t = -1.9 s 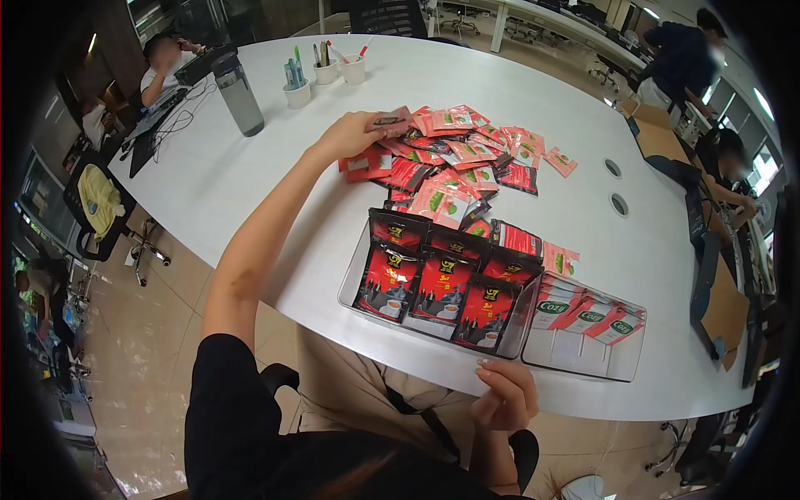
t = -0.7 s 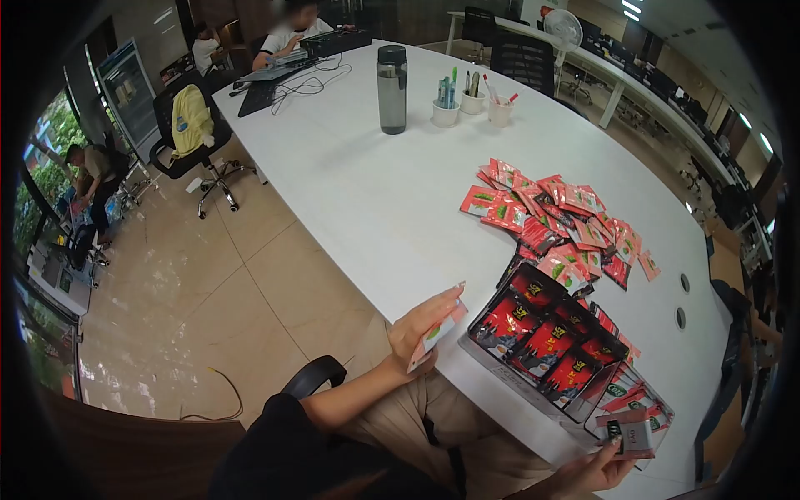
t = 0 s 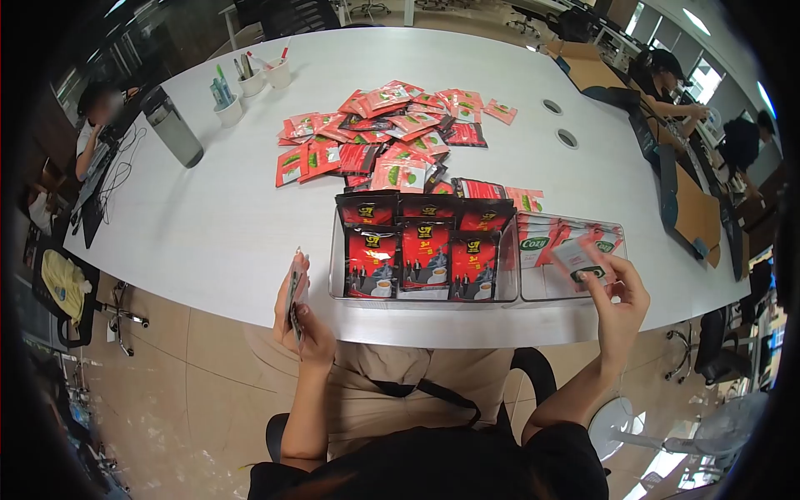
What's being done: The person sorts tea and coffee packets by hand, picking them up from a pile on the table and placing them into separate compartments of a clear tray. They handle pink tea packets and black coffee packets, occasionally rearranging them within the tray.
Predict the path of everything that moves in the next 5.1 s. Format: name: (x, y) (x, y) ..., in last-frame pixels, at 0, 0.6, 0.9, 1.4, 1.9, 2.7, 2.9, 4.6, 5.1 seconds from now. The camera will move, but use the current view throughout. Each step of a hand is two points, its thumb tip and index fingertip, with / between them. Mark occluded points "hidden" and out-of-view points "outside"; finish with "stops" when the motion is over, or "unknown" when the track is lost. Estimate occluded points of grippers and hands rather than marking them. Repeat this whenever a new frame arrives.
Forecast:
pink Cozy tea packet: (581, 259) (539, 237) (535, 240) (535, 247) stops
pink Cozy tea packet: (296, 294) (304, 296) (311, 292) (316, 288) (370, 336) (393, 342) (387, 331) hidden (644, 279)
pink Cozy tea packet: hidden hidden hidden (295, 318) (352, 355) (355, 358) (353, 351) hidden (306, 256)
left hand: (294, 302)/(298, 265) (302, 291)/(298, 261) (310, 291)/(288, 262) (317, 295)/(298, 267) (354, 313)/(356, 298) (355, 313)/(356, 290) (357, 313)/(358, 286) unknown
right hand: (588, 276)/(599, 260) (543, 245)/(549, 232) (539, 270)/(537, 265) (570, 258)/(571, 245) (365, 344)/(364, 315) (415, 355)/(414, 343) (401, 340)/(400, 328) unknown

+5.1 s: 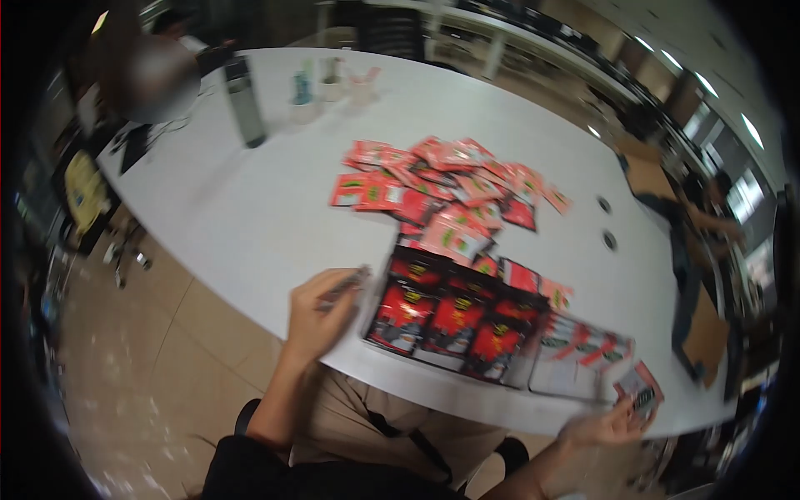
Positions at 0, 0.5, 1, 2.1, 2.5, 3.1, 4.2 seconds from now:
pink Cozy tea packet: (640, 394) (606, 362) (574, 373) (583, 354) stops
pink Cozy tea packet: (344, 287) (329, 278) (330, 279) (337, 359) (524, 415) (609, 359) (612, 357)
left hand: (347, 290)/(354, 272) (344, 285)/(345, 276) (348, 286)/(348, 277) (388, 368)/(384, 339) (508, 432)/(527, 394) unknown
right hand: (633, 398)/(653, 403) (621, 373)/(627, 363) (601, 376)/(600, 379) (581, 390)/(582, 368) (552, 416)/(562, 405) (623, 366)/(637, 358) (587, 378)/(583, 375)

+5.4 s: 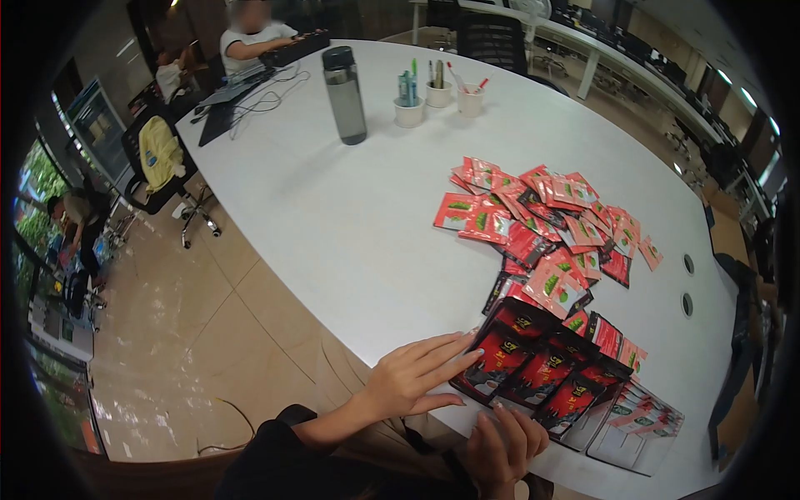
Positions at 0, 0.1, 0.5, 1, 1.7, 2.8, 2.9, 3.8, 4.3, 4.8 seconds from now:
black and red coffee packet: hidden hidden hidden hidden hidden hidden hidden hidden (524, 208) (379, 444)
black and red coffee packet: hidden hidden hidden hidden hidden hidden hidden hidden (521, 217) (377, 427)
black and red coffee packet: hidden hidden hidden hidden hidden hidden hidden hidden (516, 221) (376, 421)
left hand: (460, 403)/(477, 351) (461, 401)/(475, 347) (462, 394)/(474, 347) (493, 258)/(524, 237) (502, 271)/(545, 243) (518, 307)/(557, 281) (518, 313)/(557, 278) (525, 307)/(562, 281) (496, 226)/(508, 196) (327, 430)/(398, 397)
right hand: (485, 426)/(489, 418) (486, 421)/(489, 414) (483, 416)/(486, 402) (485, 417)/(490, 403) (488, 422)/(490, 402) (488, 418)/(490, 402) (488, 418)/(490, 402) (491, 422)/(487, 409) (490, 423)/(489, 410) (407, 433)/(438, 422)

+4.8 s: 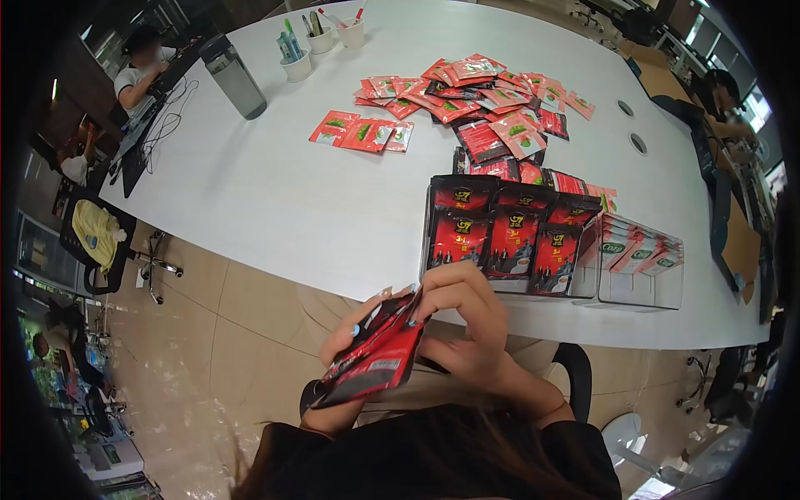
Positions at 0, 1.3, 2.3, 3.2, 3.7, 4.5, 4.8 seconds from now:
black and red coffee packet: (378, 359) (464, 226) stops
black and red coffee packet: (368, 341) (363, 216) (566, 239) (520, 229) (513, 248) stops
black and red coffee packet: (362, 335) (386, 237) (360, 260) (377, 221) (351, 221) (566, 252) (559, 259)
left hand: (323, 369)/(371, 299) (331, 220)/(349, 203) (372, 260)/(321, 226) (378, 222)/(372, 199) (361, 230)/(342, 208) (310, 490)/(310, 458) outside
right hand: (400, 335)/(421, 306) (436, 300)/(449, 257) (580, 253)/(590, 214) (481, 297)/(498, 258) (487, 292)/(500, 264) (603, 268)/(583, 222) (558, 279)/(559, 251)

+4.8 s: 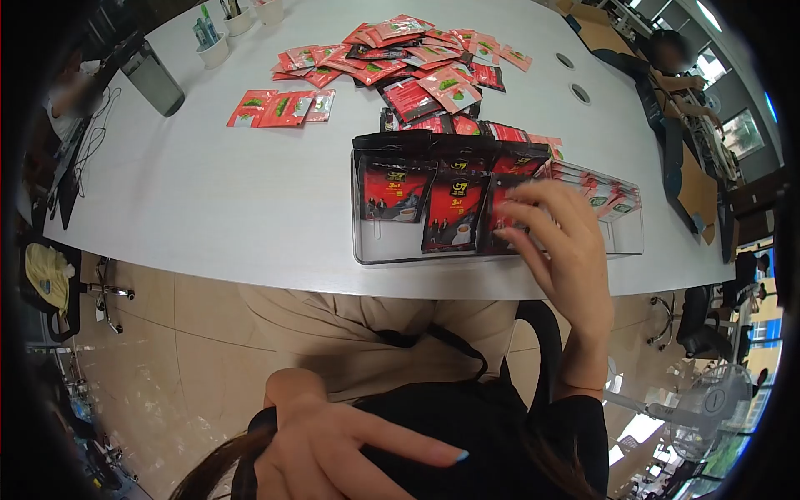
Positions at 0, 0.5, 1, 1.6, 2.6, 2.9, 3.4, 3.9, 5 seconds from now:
black and red coffee packet: (509, 212) (516, 190) (509, 197) stops
pink Cozy tea packet: (286, 109) (286, 109) (286, 109) (286, 109) (294, 99) (294, 96) (281, 104) (259, 79) hidden
pink Cozy tea packet: (251, 107) (251, 107) (251, 107) (251, 107) (278, 100) (280, 93) (268, 104) (254, 84) hidden
left hand: outside (375, 225)/(354, 167) (375, 223)/(365, 172) (370, 226)/(374, 183) (288, 114)/(270, 86) (291, 109)/(282, 87) (270, 121)/(270, 97) (251, 98)/(248, 94) (341, 61)/(348, 44)
right hand: (512, 235)/(509, 204) (480, 270)/(495, 222) (585, 318)/(599, 273) (639, 465)/(634, 466) (544, 271)/(555, 249) (549, 271)/(555, 250) (555, 273)/(558, 251) (558, 271)/(564, 251) (562, 271)/(561, 253)

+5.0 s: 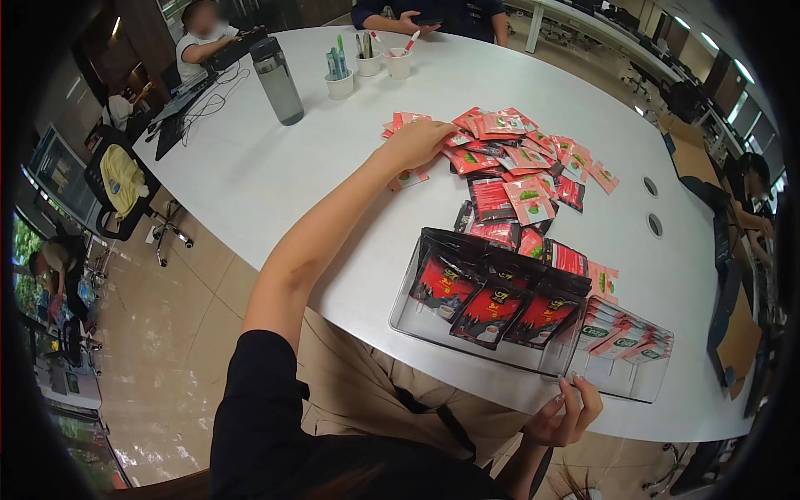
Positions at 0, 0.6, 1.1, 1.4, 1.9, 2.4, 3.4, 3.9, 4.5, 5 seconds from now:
pink Cozy tea packet: hidden (459, 131) (435, 113) (419, 262) (628, 378) (585, 359) (592, 334) stops
pink Cozy tea packet: hidden hidden (409, 136) (404, 308) (504, 400) (513, 389) (524, 369) (530, 371) (634, 364) (669, 383)
pink Cozy tea packet: hidden hidden (389, 105) (343, 242) (464, 412) (472, 392) (490, 351) (496, 352) (525, 378) (538, 391)
left hand: (444, 142)/(454, 128) (450, 138)/(452, 128) (408, 114)/(407, 111) (374, 252)/(381, 229) (478, 393)/(494, 377) (483, 387)/(502, 366) (496, 354)/(501, 333) (503, 354)/(506, 336) (505, 371)/(517, 354) (522, 388)/(540, 374)
right hand: (561, 397)/(566, 381) (558, 402)/(561, 387) (561, 399)/(566, 385) (492, 435)/(550, 397) (624, 395)/(639, 390) (594, 374)/(604, 366) (571, 364)/(583, 337) (573, 367)/(589, 347) (625, 377)/(647, 360) (662, 386)/(674, 378)

